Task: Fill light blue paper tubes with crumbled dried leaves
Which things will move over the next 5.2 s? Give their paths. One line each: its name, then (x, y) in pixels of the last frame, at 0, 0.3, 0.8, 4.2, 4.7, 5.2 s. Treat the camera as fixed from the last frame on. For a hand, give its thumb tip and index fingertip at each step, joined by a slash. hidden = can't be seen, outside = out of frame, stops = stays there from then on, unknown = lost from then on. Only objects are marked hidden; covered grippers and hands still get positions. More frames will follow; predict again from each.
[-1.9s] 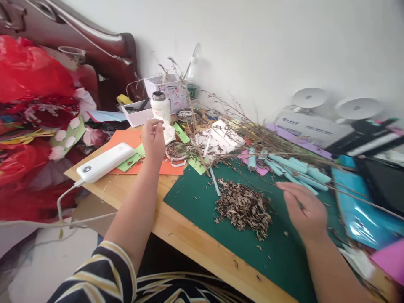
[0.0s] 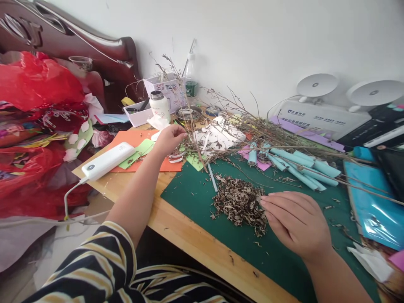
left hand: (184, 135)/(183, 136) (188, 134)/(186, 134) (238, 178)/(235, 178) unknown
right hand: (267, 211)/(260, 207) (264, 210)/(257, 206) (256, 205)/(260, 193) unknown

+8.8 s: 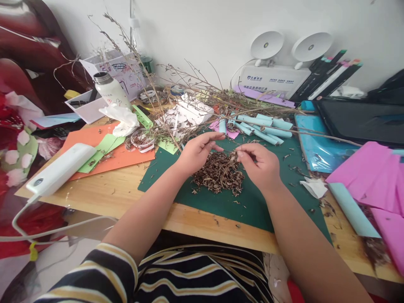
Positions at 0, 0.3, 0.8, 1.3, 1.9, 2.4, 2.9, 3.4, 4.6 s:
left hand: (214, 143)/(223, 138) (221, 148)/(207, 161) (219, 165)/(218, 167) (223, 171)/(222, 167) (222, 160)/(224, 162) (217, 144)/(212, 143) (213, 140)/(205, 140) (217, 155)/(230, 156) (219, 158)/(215, 165)
right hand: (241, 153)/(235, 152) (240, 152)/(237, 155) (235, 156)/(237, 162) (233, 157)/(243, 166) (233, 158)/(232, 157) (229, 164)/(226, 163) (232, 158)/(230, 160) (245, 150)/(242, 149) (252, 148)/(244, 144)

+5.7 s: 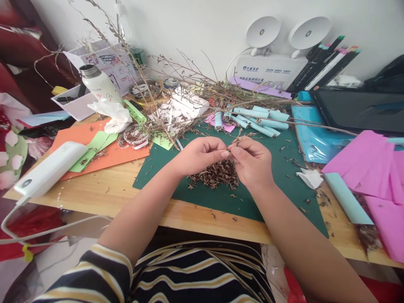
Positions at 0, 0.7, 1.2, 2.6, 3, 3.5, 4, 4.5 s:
light blue paper tube: (347, 199) (347, 199) (347, 199) (347, 199) (343, 196) (349, 195) (382, 193) (334, 199)
pile of crumbled dried leaves: (216, 172) (216, 172) (216, 172) (216, 172) (220, 165) (223, 151) (215, 144) (215, 144)
left hand: (231, 154)/(216, 160) (130, 116)/(124, 125) (167, 141)/(169, 138) (199, 192)/(210, 157) (230, 187)/(242, 166) (234, 164)/(240, 148) (206, 224)/(228, 193) (238, 194)/(253, 176)
right hand: (233, 148)/(237, 152) (224, 156)/(217, 156) (230, 150)/(223, 151) (341, 203)/(347, 188) (323, 191)/(337, 189) (338, 196)/(347, 195) (361, 202)/(401, 187) (321, 208)/(335, 201)

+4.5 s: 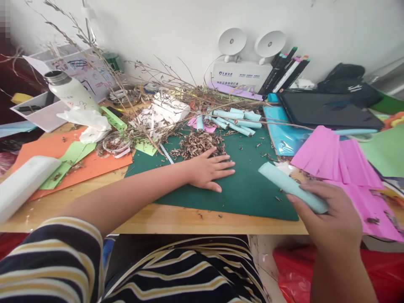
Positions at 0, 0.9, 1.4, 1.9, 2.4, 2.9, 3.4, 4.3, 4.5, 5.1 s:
light blue paper tube: (292, 188) (206, 183) (189, 170) (186, 172) (186, 169) (185, 169) (187, 168) (187, 173) (187, 172) (191, 171)
left hand: (221, 192)/(234, 174) (224, 202)/(221, 184) (207, 184)/(207, 175) (207, 188)/(206, 179) (207, 186)/(203, 176) (207, 184)/(205, 175) (208, 186)/(208, 175) (207, 189)/(207, 179) stops
right hand: (288, 196)/(298, 189) (207, 142)/(208, 136) (207, 151)/(207, 146) (215, 138)/(216, 136) (207, 167)/(200, 164) (204, 175)/(201, 171) (200, 180)/(203, 178) (204, 148)/(206, 143) (207, 148)/(209, 140) (211, 149)/(212, 141)

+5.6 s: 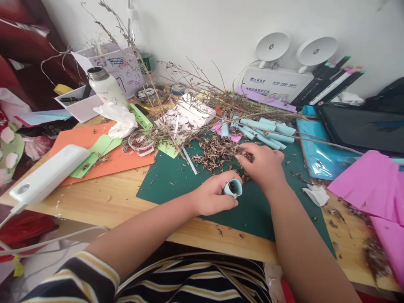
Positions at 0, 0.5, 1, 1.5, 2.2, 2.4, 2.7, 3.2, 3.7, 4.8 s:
left hand: (236, 203)/(237, 194) (237, 202)/(227, 198) (236, 201)/(230, 197) (237, 202)/(227, 202) (236, 202)/(229, 201) (237, 202)/(228, 199) (237, 200)/(226, 200) (236, 200)/(231, 197) (238, 200)/(233, 196) (236, 201)/(234, 190)
right hand: (240, 155)/(238, 149) (237, 186)/(236, 186) (248, 188)/(235, 188) (242, 191)/(238, 191) (238, 188)/(242, 190) (239, 195)/(235, 191) (239, 189)/(234, 183) (239, 187)/(247, 187) (234, 187)/(237, 190) (243, 185)/(234, 179)

